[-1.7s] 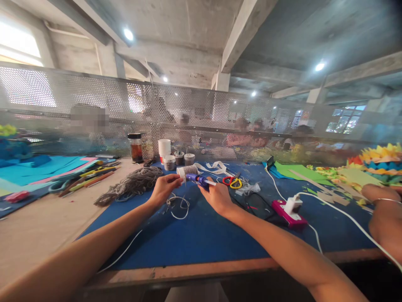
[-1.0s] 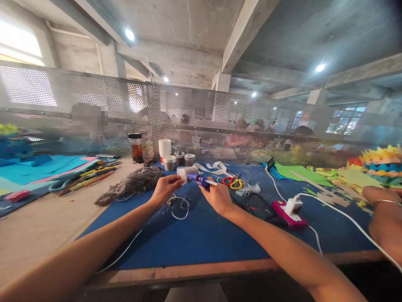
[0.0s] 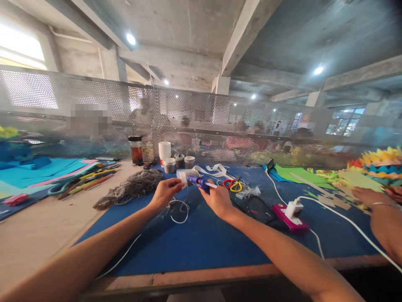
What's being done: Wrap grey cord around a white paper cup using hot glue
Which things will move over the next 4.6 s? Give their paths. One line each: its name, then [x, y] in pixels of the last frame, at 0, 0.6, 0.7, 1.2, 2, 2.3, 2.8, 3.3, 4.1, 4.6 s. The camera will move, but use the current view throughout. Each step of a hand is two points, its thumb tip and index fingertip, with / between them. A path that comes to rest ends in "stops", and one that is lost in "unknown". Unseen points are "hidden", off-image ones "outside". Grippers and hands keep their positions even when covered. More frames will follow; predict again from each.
blue hot glue gun: [202, 183] [200, 184] [200, 184] [200, 184] [202, 182] [203, 181] [202, 182] [199, 185] [202, 181] [209, 174]
left hand: [185, 184]/[185, 183] [184, 182]/[183, 182] [183, 182]/[183, 182] [184, 181]/[183, 182] [186, 186]/[185, 186] [187, 187]/[186, 187] [185, 185]/[185, 184] [183, 182]/[183, 182] [186, 186]/[186, 185] [178, 178]/[177, 177]
right hand: [201, 188]/[206, 186] [200, 189]/[205, 188] [200, 190]/[205, 188] [200, 190]/[204, 188] [202, 187]/[207, 186] [202, 187]/[207, 184] [202, 188]/[207, 186] [200, 191]/[205, 189] [202, 187]/[207, 184] [207, 180]/[211, 175]

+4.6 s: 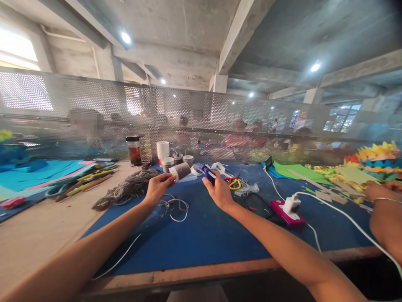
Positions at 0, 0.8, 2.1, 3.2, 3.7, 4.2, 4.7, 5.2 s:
white paper cup wrapped in grey cord: [180, 171] [179, 170] [190, 179] [198, 187] stops
blue hot glue gun: [207, 172] [202, 188] [201, 192] stops
left hand: [177, 177]/[175, 176] [176, 176]/[175, 175] [187, 185]/[188, 185] [191, 190]/[193, 190] [192, 191]/[194, 193] [192, 192]/[195, 194] [193, 194]/[195, 196] [194, 196]/[198, 196]
right hand: [206, 179]/[210, 173] [209, 194]/[210, 188] [196, 189]/[195, 189] [200, 182]/[200, 183] stops

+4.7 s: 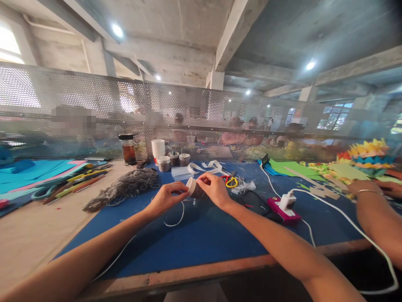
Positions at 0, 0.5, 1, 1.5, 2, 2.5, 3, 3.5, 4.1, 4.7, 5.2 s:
white paper cup wrapped in grey cord: [194, 189] [195, 190] [193, 179] [190, 180] [184, 176] [181, 173] stops
blue hot glue gun: [197, 191] [197, 191] [197, 191] [197, 191] [197, 191] [198, 188] [205, 173] [198, 173] [197, 175] [196, 176] [194, 180]
left hand: [190, 193]/[191, 195] [190, 195]/[195, 195] [185, 186]/[189, 183] [178, 178]/[183, 179] [175, 178]/[177, 178] [174, 177]/[175, 177] [173, 176]/[173, 175] [175, 179]/[176, 177] stops
right hand: [198, 181]/[198, 182] [198, 181]/[199, 183] [200, 177]/[199, 171] [196, 184]/[197, 171] [203, 180]/[202, 173] [207, 193]/[205, 188] [207, 178]/[208, 172] [199, 180]/[199, 175] [196, 184]/[198, 180] stops

